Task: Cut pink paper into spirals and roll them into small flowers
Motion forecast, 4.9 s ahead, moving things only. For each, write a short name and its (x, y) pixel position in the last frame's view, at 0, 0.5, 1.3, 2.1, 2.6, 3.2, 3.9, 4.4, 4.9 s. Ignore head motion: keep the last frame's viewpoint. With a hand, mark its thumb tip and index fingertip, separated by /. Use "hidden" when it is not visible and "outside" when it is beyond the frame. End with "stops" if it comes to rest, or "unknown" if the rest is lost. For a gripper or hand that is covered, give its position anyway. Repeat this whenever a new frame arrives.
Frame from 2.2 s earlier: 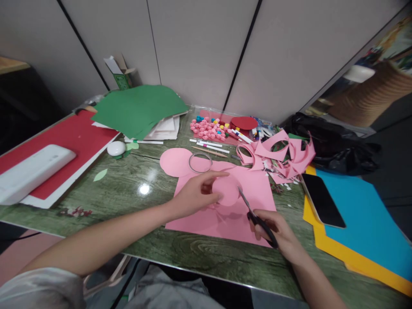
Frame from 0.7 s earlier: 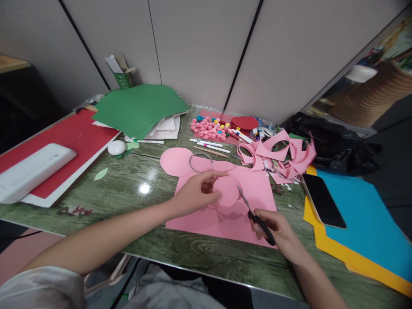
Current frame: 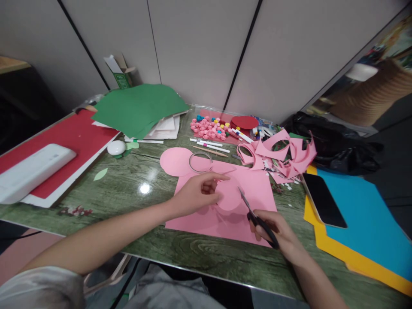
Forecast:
left hand: (221, 198)/(230, 181) (219, 194)/(228, 178) (219, 193)/(227, 179) (217, 192)/(227, 179) (219, 193)/(227, 182) (219, 195)/(230, 182) (218, 189)/(226, 179) (222, 195)/(228, 179) (220, 198)/(231, 182)

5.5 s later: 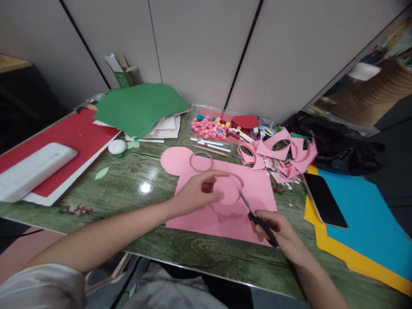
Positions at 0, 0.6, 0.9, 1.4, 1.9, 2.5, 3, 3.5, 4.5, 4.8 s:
black-handled scissors: (255, 216) (254, 218) (254, 217) (255, 216) (256, 219) (255, 218) (255, 220) (254, 220) (253, 206) (252, 208)
left hand: (221, 196)/(230, 177) (222, 202)/(233, 183) (220, 199)/(232, 180) (221, 195)/(229, 178) (222, 202)/(233, 184) (219, 196)/(230, 179) (220, 201)/(233, 186) (218, 199)/(233, 184) (218, 189)/(227, 178) (219, 190)/(228, 180)
right hand: (251, 226)/(258, 236) (249, 227)/(255, 234) (250, 226)/(257, 235) (250, 226)/(257, 234) (253, 227)/(259, 237) (250, 227)/(259, 237) (252, 228)/(258, 238) (251, 229)/(260, 239) (253, 215)/(255, 223) (252, 217)/(253, 224)

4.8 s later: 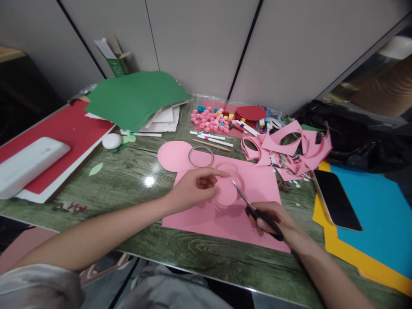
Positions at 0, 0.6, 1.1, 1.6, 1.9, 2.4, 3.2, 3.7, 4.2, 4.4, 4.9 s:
right hand: (254, 222)/(256, 228) (257, 224)/(264, 234) (259, 227)/(265, 235) (256, 223)/(264, 232) (255, 221)/(261, 232) (254, 221)/(261, 231) (259, 225)/(262, 233) (257, 226)/(263, 234) (257, 226)/(263, 235) (260, 228)/(262, 236) (256, 228)/(261, 236)

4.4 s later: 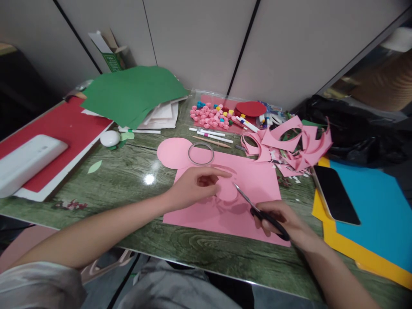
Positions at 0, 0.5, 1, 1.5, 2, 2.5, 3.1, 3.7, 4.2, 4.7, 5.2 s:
left hand: (218, 188)/(231, 178) (217, 188)/(230, 175) (219, 184)/(226, 169) (224, 189)/(229, 174) (220, 189)/(232, 176) (222, 187)/(231, 168) (225, 190)/(231, 173) (221, 190)/(230, 172) (221, 186)/(227, 172) (221, 191)/(232, 178) (220, 189)/(230, 176)
right hand: (261, 223)/(262, 230) (257, 222)/(262, 231) (255, 221)/(262, 229) (256, 218)/(261, 228) (255, 220)/(262, 230) (254, 219)/(260, 229) (253, 220)/(257, 228) (253, 219)/(258, 229) (254, 218)/(260, 228) (257, 222)/(260, 231) (258, 222)/(262, 232)

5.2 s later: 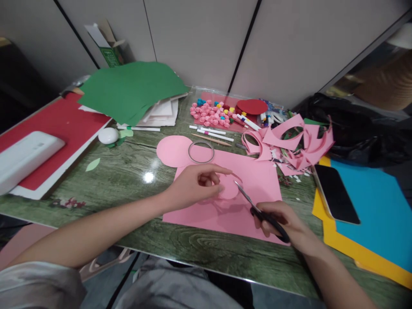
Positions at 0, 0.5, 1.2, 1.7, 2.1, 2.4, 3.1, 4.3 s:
left hand: (221, 188)/(231, 175) (222, 183)/(228, 172) (223, 191)/(230, 176) (221, 189)/(228, 170) (219, 183)/(224, 165) (223, 185)/(224, 169) (224, 187)/(229, 175) (224, 188)/(229, 175)

